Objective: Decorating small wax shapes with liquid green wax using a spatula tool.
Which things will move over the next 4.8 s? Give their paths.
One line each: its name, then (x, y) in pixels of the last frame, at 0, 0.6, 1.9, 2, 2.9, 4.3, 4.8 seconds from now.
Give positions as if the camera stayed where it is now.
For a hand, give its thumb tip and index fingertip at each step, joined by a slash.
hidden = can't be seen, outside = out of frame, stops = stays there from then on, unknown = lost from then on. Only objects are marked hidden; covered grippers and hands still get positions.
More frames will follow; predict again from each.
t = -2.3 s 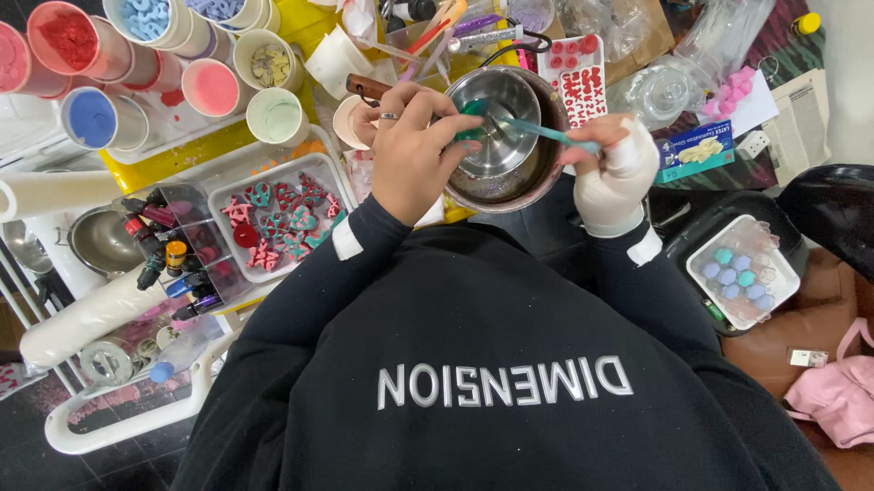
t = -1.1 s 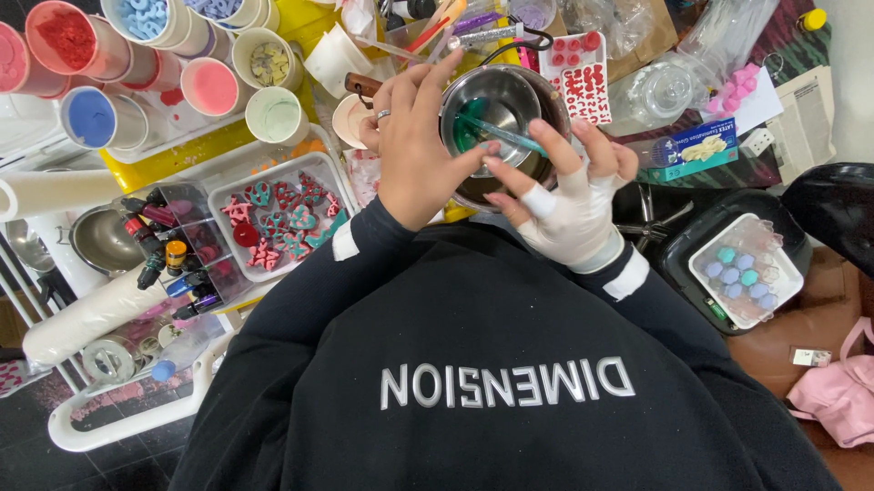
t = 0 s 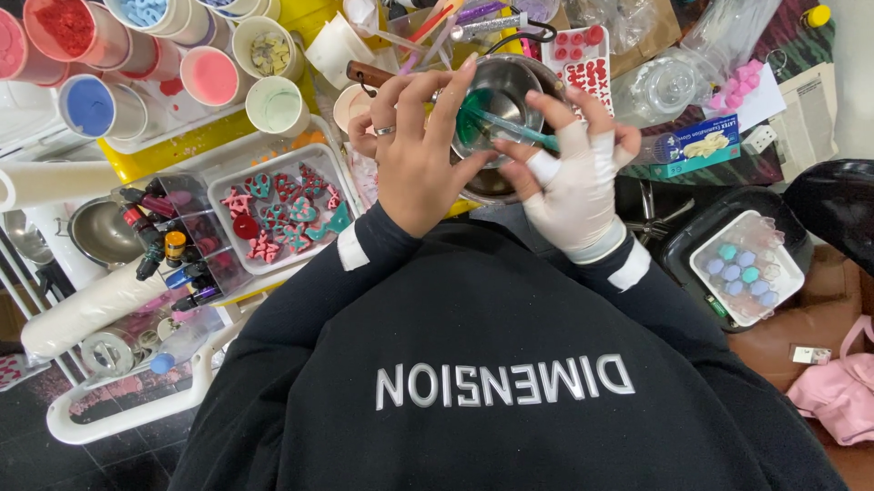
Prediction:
left hand: (492, 154)/(467, 69) (490, 137)/(459, 66) (508, 130)/(489, 63) (503, 122)/(497, 70) (464, 150)/(488, 108) (454, 199)/(492, 131) (448, 178)/(459, 129)
right hand: (500, 168)/(506, 142) (500, 172)/(498, 146) (488, 183)/(491, 152) (488, 183)/(494, 152) (515, 153)/(515, 148) (493, 197)/(484, 145) (499, 170)/(503, 159)

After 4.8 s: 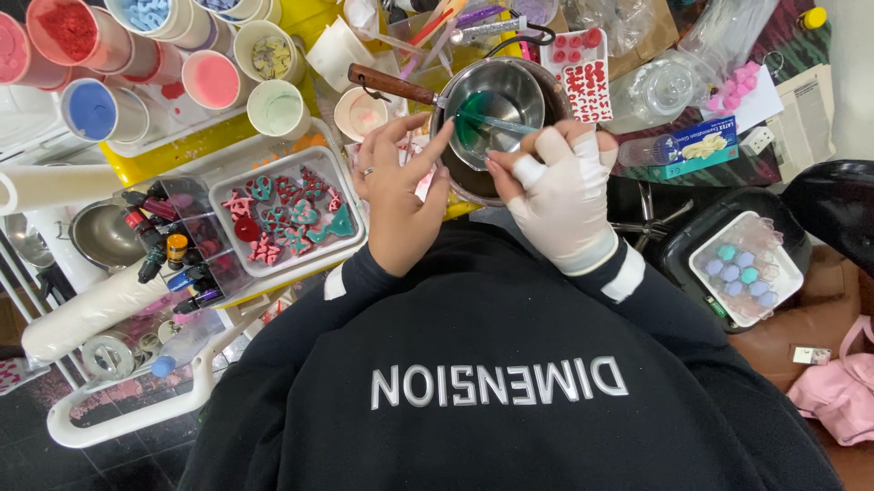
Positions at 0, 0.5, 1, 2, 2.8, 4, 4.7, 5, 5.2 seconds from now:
teal plastic pipette: (519, 128) (473, 145) (454, 134) (512, 133) (530, 135) (488, 168) stops
left hand: (443, 176)/(453, 127) (420, 188)/(417, 137) (386, 178)/(403, 156) (435, 178)/(438, 171) (435, 179)/(440, 169) (500, 187)/(521, 197) (496, 181)/(519, 200) (498, 176)/(524, 195) (497, 172)/(525, 190)
right hand: (493, 168)/(497, 156) (483, 141)/(482, 132) (476, 130)/(481, 121) (551, 135)/(553, 116) (562, 121)/(575, 122) (507, 215)/(498, 211) (499, 209)/(491, 219) stops

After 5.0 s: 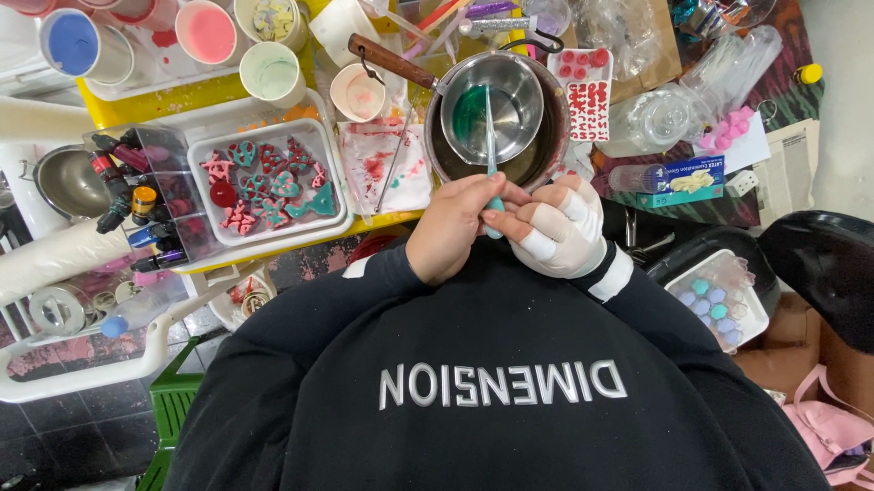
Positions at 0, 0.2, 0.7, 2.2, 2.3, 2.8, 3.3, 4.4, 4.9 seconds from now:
teal plastic pipette: (492, 161) (492, 159) (496, 162) (490, 158) (494, 154) (505, 140) (513, 128) (513, 122) (526, 128)
left hand: (497, 175)/(521, 197) (497, 170)/(523, 193) (497, 153)/(524, 178) (478, 178)/(497, 198) (479, 180)/(501, 202) (490, 224)/(504, 259) (475, 193)/(469, 231) (483, 196)/(479, 234) (491, 200)/(483, 236)
right hand: (497, 210)/(486, 220) (500, 209)/(487, 219) (501, 217)/(486, 222) (528, 192)/(523, 184) (529, 178)/(505, 182) (502, 161)/(487, 174) (489, 175)/(461, 190) (495, 168)/(465, 187) (499, 174)/(478, 189)

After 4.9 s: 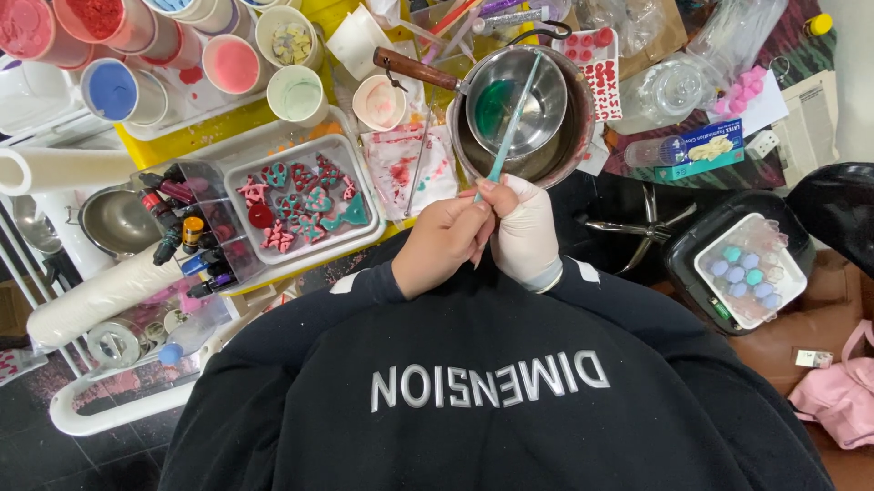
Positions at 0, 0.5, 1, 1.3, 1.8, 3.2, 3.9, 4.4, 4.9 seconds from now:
teal plastic pipette: (509, 134) (505, 138) (504, 137) (501, 143) (502, 137) (493, 190) (498, 195) stops
left hand: (483, 206)/(479, 242) (481, 207)/(475, 242) (480, 207)/(473, 239) (480, 209)/(472, 242) (478, 207)/(472, 242) (472, 249)/(446, 272) (470, 258)/(443, 273) (473, 261)/(444, 275) (469, 266)/(441, 278)
right hand: (488, 181)/(470, 197) (485, 178)/(470, 192) (489, 174)/(466, 188) (490, 176)/(478, 191) (490, 174)/(474, 185) (510, 158)/(492, 167) (521, 153)/(507, 166) (525, 150)/(512, 163) (528, 146)/(515, 158)

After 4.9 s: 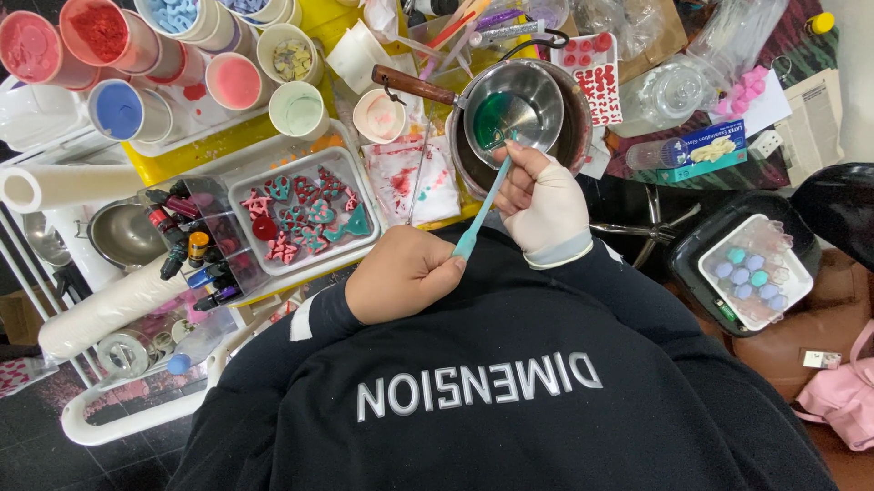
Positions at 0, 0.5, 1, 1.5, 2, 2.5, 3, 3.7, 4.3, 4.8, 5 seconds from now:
teal plastic pipette: (489, 198) (487, 199) (481, 188) (481, 165) (478, 179) (480, 188) (481, 190) (470, 173) (483, 177) (485, 171) (521, 169)
left hand: (461, 263)/(434, 276) (458, 265)/(431, 280) (445, 248)/(428, 285) (432, 214)/(428, 248) (452, 231)/(432, 247) (447, 234)/(435, 261) (446, 237)/(434, 264) (439, 226)/(432, 255) (443, 212)/(432, 251) (440, 209)/(444, 257) (436, 214)/(441, 255)
right hand: (518, 144)/(506, 156) (518, 141)/(507, 153) (524, 128)/(504, 136) (512, 134)/(492, 140) (497, 149)/(478, 166) (522, 138)/(508, 154) (526, 132)/(510, 149) (495, 143)/(471, 154) (477, 217)/(466, 195) (482, 205)/(454, 181) (522, 189)/(497, 170)

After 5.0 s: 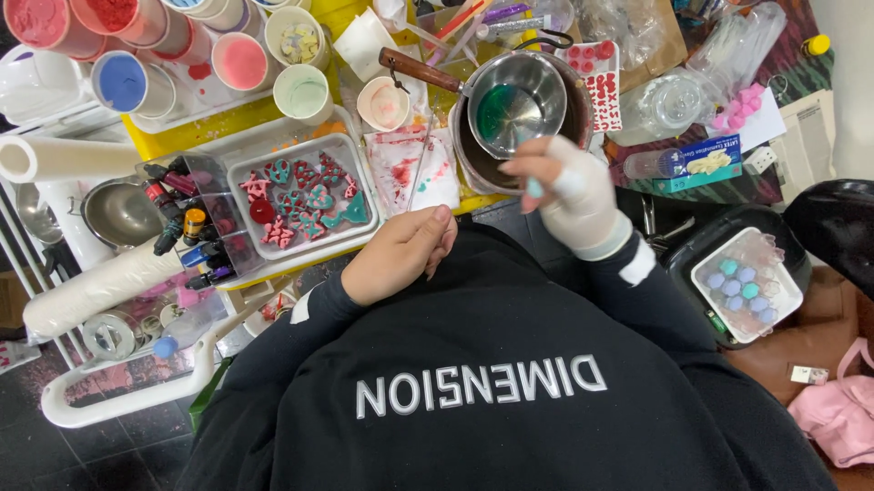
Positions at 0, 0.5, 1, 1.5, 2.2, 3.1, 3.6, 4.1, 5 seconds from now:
teal plastic pipette: (530, 169) (559, 136) (594, 110) (582, 103) (569, 113) (537, 153) (538, 145) (549, 152) (559, 133)
small steel saucepan with wooden handle: (516, 106) (516, 106) (516, 106) (516, 106) (508, 102) (503, 119) stops
left hand: (442, 209)/(444, 252) (435, 211)/(441, 244) (431, 208)/(436, 236) (417, 189)/(411, 195) (405, 81)/(422, 74) (418, 120)/(426, 109) (418, 124)/(425, 116) (420, 125)/(425, 117) (420, 127)/(431, 114)
right hand: (529, 189)/(507, 169) (570, 160)/(562, 147) (634, 114)/(627, 98) (610, 90)/(595, 78) (591, 119)/(595, 106) (549, 164)/(557, 155) (563, 156)/(571, 153) (565, 165)/(577, 161) (606, 136)/(607, 134)

